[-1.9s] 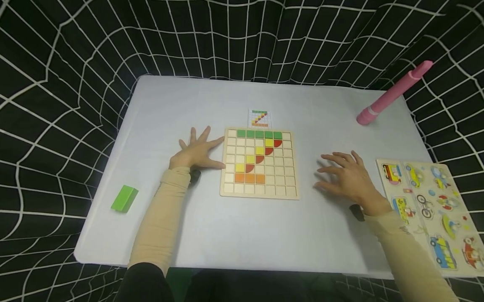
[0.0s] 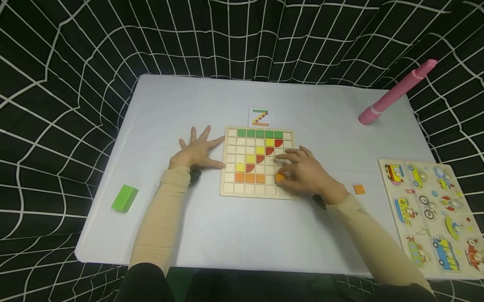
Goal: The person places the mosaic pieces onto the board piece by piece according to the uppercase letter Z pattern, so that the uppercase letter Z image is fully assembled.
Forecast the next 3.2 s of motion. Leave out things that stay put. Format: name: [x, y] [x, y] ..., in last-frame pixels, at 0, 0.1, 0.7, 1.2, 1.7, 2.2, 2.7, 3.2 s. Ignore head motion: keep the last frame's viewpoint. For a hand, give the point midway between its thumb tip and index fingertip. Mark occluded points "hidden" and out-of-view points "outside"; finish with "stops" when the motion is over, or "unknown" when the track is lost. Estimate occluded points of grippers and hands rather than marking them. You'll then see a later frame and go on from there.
right hand: [284, 179] [279, 180] [276, 180] [298, 177] [345, 187] [363, 190] [361, 189] unknown

